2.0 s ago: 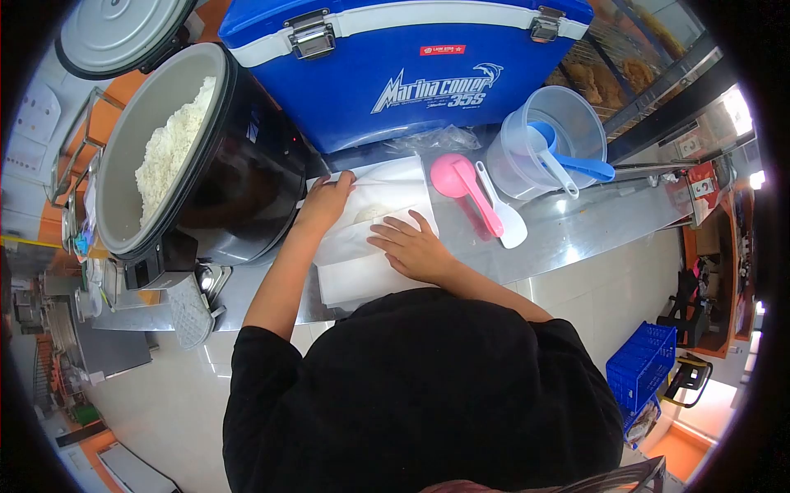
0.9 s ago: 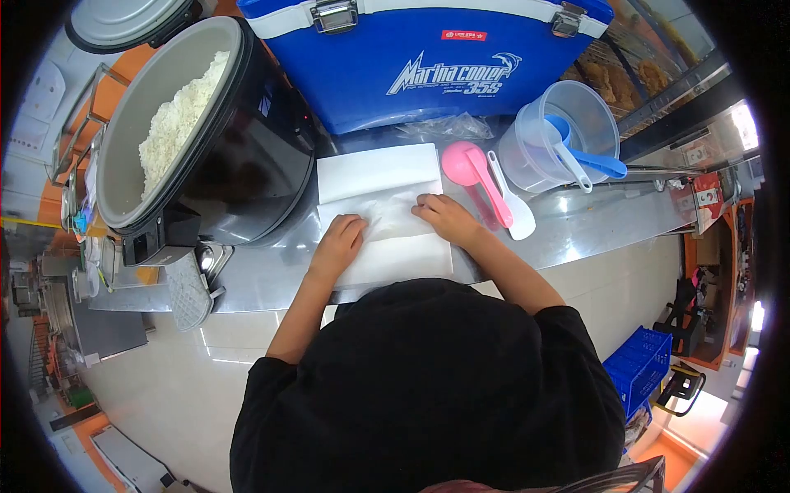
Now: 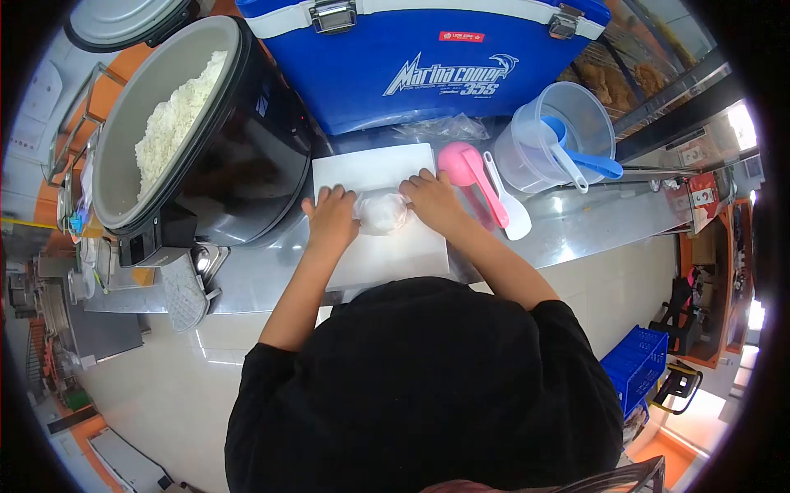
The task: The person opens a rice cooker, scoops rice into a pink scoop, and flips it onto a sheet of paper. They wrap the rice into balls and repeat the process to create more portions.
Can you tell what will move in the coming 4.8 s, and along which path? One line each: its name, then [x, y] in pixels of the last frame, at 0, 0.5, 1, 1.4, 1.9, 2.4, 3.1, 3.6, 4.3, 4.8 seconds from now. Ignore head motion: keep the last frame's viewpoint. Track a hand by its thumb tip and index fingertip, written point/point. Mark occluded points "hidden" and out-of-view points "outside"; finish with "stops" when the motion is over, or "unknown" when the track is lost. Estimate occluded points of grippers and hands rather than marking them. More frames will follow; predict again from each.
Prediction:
pink plastic scoop: [470, 175] [470, 175] [470, 175] [470, 175] [470, 175] [470, 175] [470, 175] [470, 174] [480, 192] [203, 95]
rice portion with white wrapping paper: [381, 212] [384, 215] [381, 214] [392, 214] [380, 217] [375, 206] [578, 232] [569, 225] stops
left hand: [352, 218]/[350, 204] [359, 233]/[358, 230] [352, 225]/[350, 207] [375, 233]/[368, 209] [361, 213]/[372, 197] [375, 212]/[363, 186] [401, 237]/[397, 203] [424, 256]/[429, 214] [282, 292]/[287, 289] [162, 266]/[156, 256]
right hand: [411, 204]/[408, 193] [412, 214]/[413, 210] [409, 213]/[409, 201] [406, 216]/[406, 204] [402, 209]/[403, 201] [393, 210]/[389, 195] [579, 224]/[591, 223] [501, 210]/[509, 184] [453, 208]/[457, 207] [168, 90]/[164, 78]

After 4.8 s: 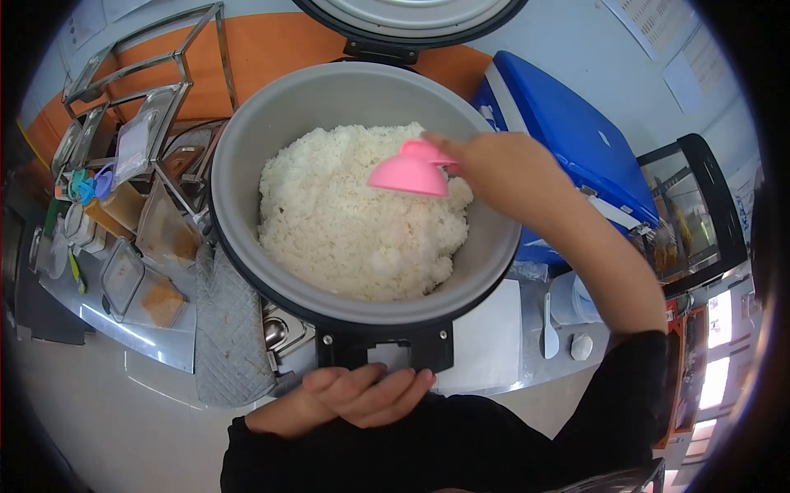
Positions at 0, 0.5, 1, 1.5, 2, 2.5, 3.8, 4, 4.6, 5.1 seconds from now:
pink plastic scoop: [412, 171] [369, 236] [392, 177] [387, 167] hidden hidden [351, 240] [377, 263] [370, 264] [367, 271]
left hand: [412, 383]/[425, 373] [423, 390]/[427, 374] [420, 393]/[426, 376] [422, 369]/[420, 359] [429, 357]/[426, 346] [426, 342]/[423, 332] [413, 372]/[434, 367] [411, 372]/[433, 365] [419, 364]/[438, 361] [422, 365]/[439, 363]
right hand: [466, 173]/[446, 143] [402, 210]/[371, 199] [425, 168]/[403, 147] [382, 201]/[356, 178] [367, 201]/[338, 179] [376, 212]/[365, 182] [392, 221]/[355, 206] [434, 235]/[381, 218] [407, 234]/[379, 226] [430, 251]/[404, 222]

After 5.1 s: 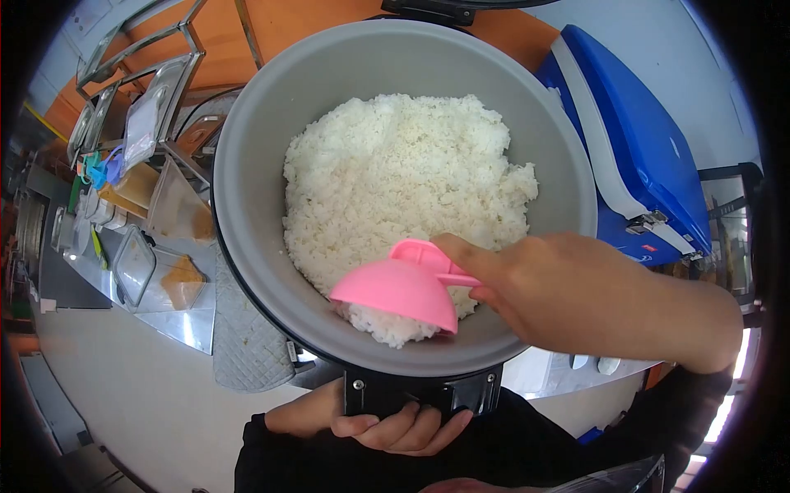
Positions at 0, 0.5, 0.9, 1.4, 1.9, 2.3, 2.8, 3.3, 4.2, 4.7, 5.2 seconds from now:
pink plastic scoop: [400, 286] [346, 250] [403, 144] [600, 350] [546, 349] [524, 349] [527, 341] [526, 345] [526, 345] [531, 341] [570, 339]
left hand: [447, 403]/[465, 413] [441, 409]/[464, 410] [438, 412]/[464, 404] [443, 392]/[452, 389] [478, 361]/[492, 332] [476, 361]/[488, 331] [476, 361]/[486, 330] [501, 316]/[511, 296] [499, 313]/[510, 293] [497, 311]/[508, 292] [523, 390]/[537, 380]
right hand: [480, 294]/[452, 247] [414, 244]/[388, 206] [456, 182]/[426, 184] [587, 361]/[576, 361] [545, 370]/[559, 345] [526, 378]/[527, 352] [528, 370]/[538, 343] [531, 353]/[535, 322] [533, 353]/[533, 327] [536, 325]/[530, 299] [571, 333]/[572, 305]

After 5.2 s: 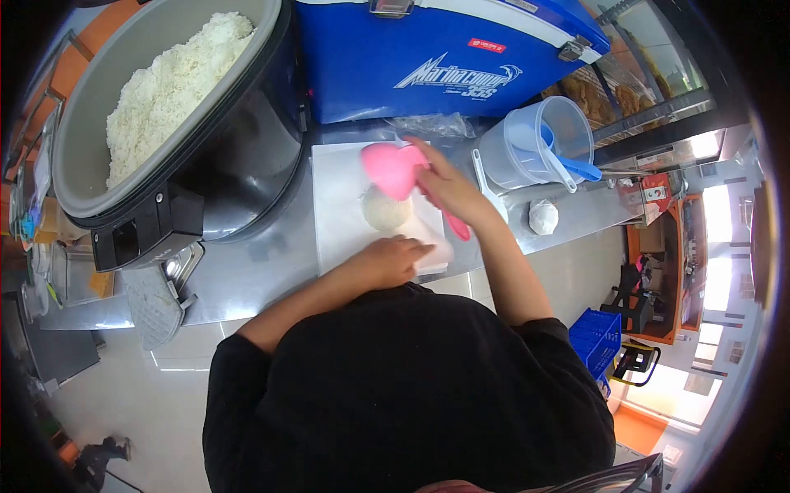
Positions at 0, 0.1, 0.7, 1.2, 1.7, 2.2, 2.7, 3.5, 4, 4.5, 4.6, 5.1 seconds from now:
pink plastic scoop: [399, 174] [370, 188] [389, 207] [388, 211] [465, 198] [482, 193] stops
left hand: [409, 266]/[425, 251] [425, 269]/[446, 256] [350, 190]/[357, 169] [349, 188]/[363, 170] [364, 245]/[369, 234] [377, 266]/[376, 261] [350, 265]/[357, 252] [317, 225]/[315, 231] [341, 177]/[341, 162] [363, 177]/[364, 163] [366, 177]/[369, 163] [360, 173]/[367, 155]
right hand: [415, 173]/[407, 143] [391, 185]/[379, 153] [411, 215]/[390, 192] [395, 212]/[377, 202] [463, 210]/[471, 200] [452, 242]/[461, 200] [438, 258]/[440, 248] [440, 213]/[439, 213] [398, 256]/[385, 235] [399, 251]/[386, 233] stops

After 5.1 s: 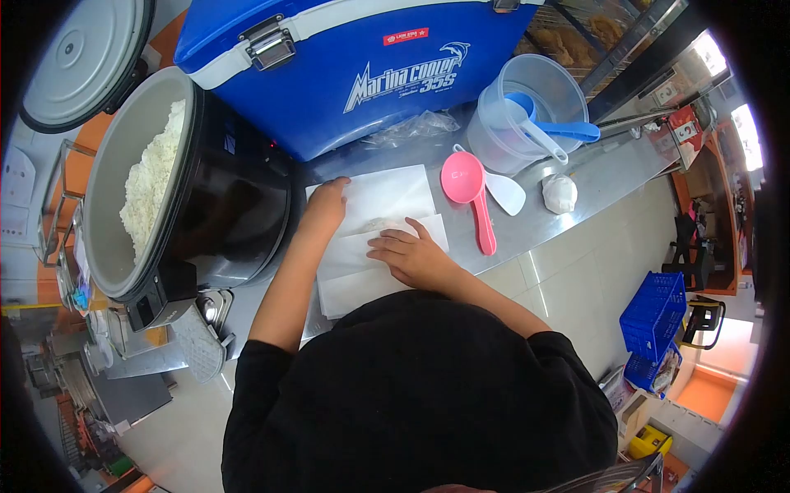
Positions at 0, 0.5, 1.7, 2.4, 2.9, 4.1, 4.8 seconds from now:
rice portion with white wrapping paper: [378, 227] [378, 242] [384, 241] [381, 242] [393, 240] [375, 263] [444, 241]
left hand: [345, 201]/[348, 182] [342, 256]/[354, 244] [350, 248]/[345, 236] [355, 261]/[354, 256] [373, 268]/[366, 246] [360, 281]/[364, 242] [395, 270]/[372, 227]
right hand: [394, 267]/[373, 256] [418, 233]/[402, 223] [413, 231]/[409, 219] [408, 242]/[404, 234] [409, 238]/[416, 226] [387, 253]/[383, 242] [450, 254]/[462, 223]

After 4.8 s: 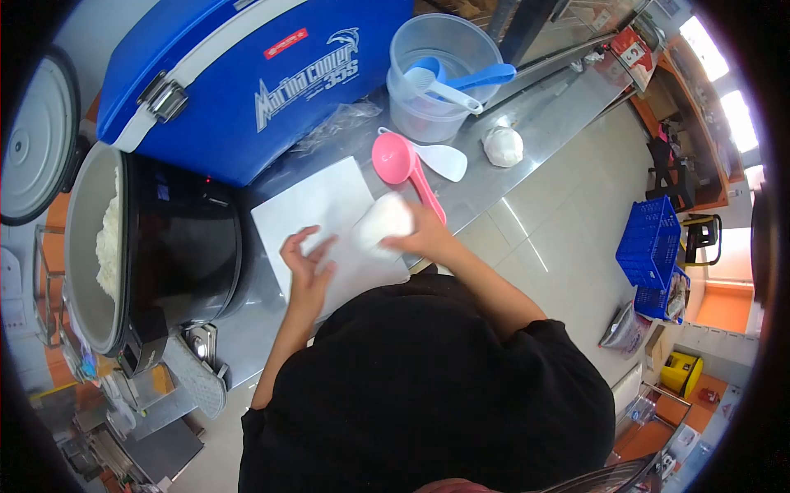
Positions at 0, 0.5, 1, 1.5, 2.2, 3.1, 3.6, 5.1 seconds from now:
pink plastic scoop: [402, 169] [402, 169] [402, 169] [395, 164] [308, 126] [129, 272] [117, 221] [100, 273]
rice portion with white wrapping paper: [384, 226] [532, 146] stops
left hand: [337, 267]/[306, 231] [331, 257]/[323, 228] [386, 254]/[366, 209] [365, 219]/[345, 178] [258, 330]/[258, 325] [182, 360]/[162, 367] [179, 362]/[156, 367] [186, 369]/[166, 365]
right hand: [387, 237]/[397, 203] [536, 134]/[552, 128] [529, 128]/[526, 116] [422, 196]/[419, 165] [288, 169]/[301, 166] [97, 241]/[98, 258] [107, 219]/[105, 215] [79, 263]/[82, 277]

